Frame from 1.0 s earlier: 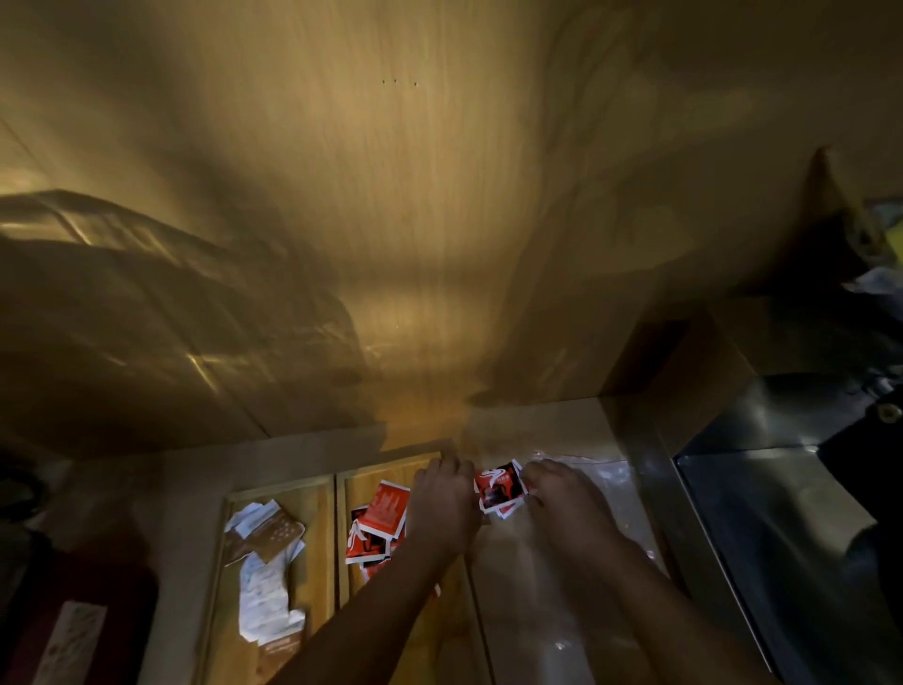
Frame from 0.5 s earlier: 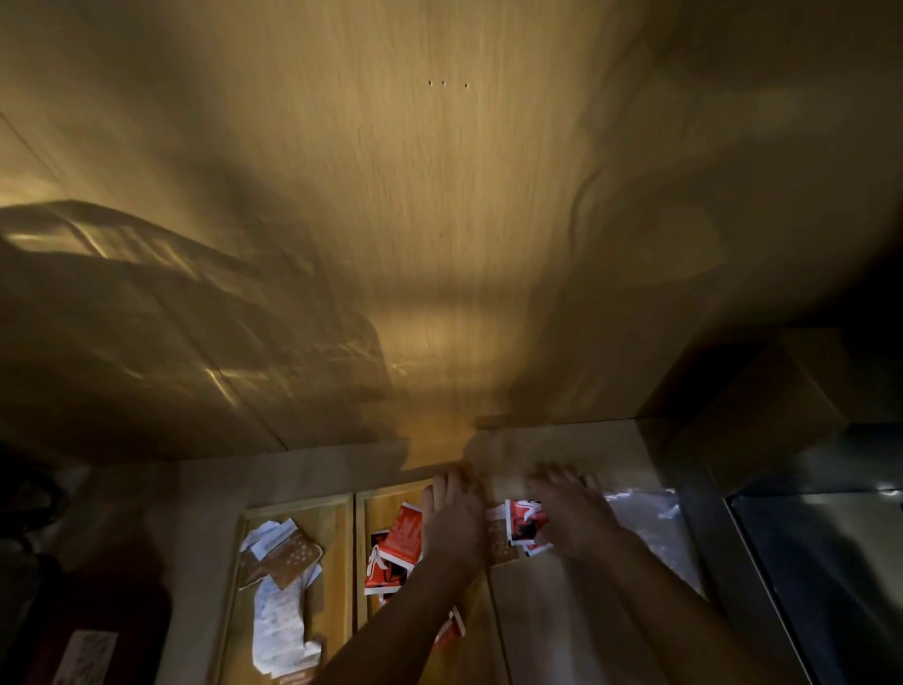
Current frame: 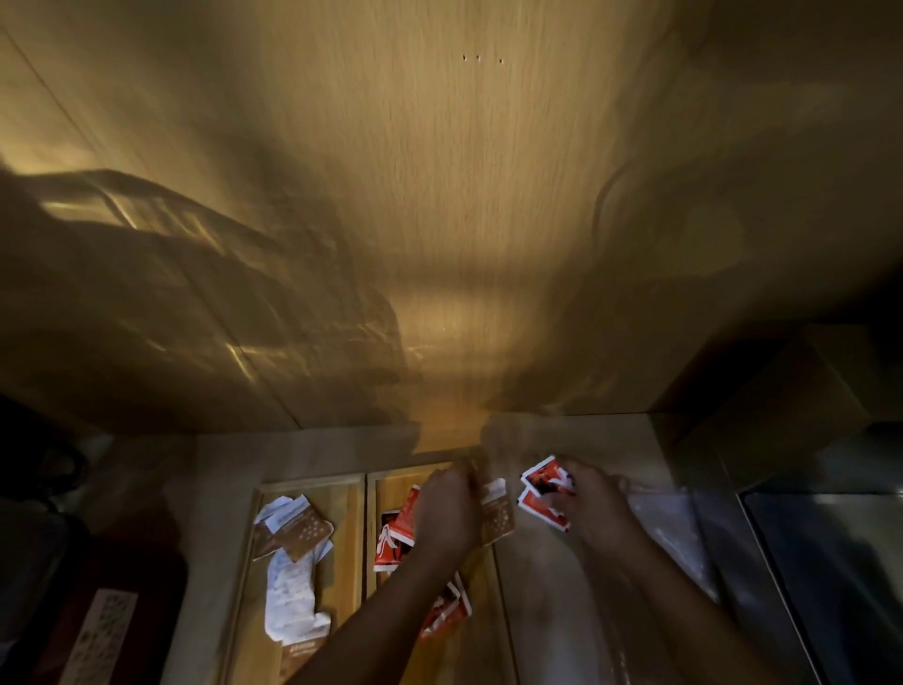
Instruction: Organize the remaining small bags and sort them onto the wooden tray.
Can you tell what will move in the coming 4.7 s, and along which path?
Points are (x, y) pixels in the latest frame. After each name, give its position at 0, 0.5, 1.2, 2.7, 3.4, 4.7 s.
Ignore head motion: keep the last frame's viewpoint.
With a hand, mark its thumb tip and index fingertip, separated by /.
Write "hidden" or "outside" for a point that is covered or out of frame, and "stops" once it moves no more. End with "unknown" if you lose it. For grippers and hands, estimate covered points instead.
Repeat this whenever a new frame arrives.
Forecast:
bunch of red sachets: (546, 491) (521, 537) (460, 679) stops
brown and white sachet: (494, 513) (417, 515) (321, 612) (286, 665) stops
clear plastic zip bag: (669, 541) (669, 541) (669, 541) (669, 541) (669, 541) (589, 567)
left hand: (486, 477)/(481, 474) (383, 515)/(396, 523) (285, 629)/(300, 639) outside (530, 588)/(531, 593) (562, 592)/(570, 589)
right hand: (538, 493)/(538, 472) (515, 540)/(507, 531) (444, 650)/(445, 669) outside (617, 658)/(610, 647) (643, 620)/(632, 598)

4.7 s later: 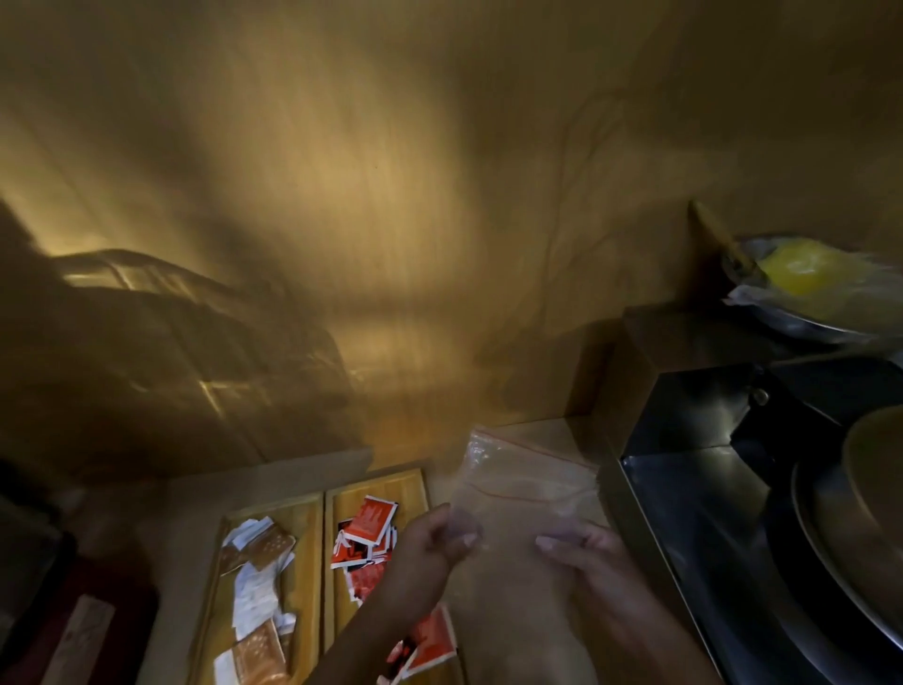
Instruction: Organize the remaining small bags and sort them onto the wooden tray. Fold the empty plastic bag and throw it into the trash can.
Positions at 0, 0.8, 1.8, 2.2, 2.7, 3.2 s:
clear plastic zip bag: (518, 544) (442, 571) outside outside outside outside
left hand: (476, 541)/(479, 536) (389, 545)/(385, 580) (318, 632)/(346, 627) outside outside outside
right hand: (536, 551)/(530, 538) (476, 520)/(483, 560) (483, 664)/(475, 648) outside/(311, 626) outside outside

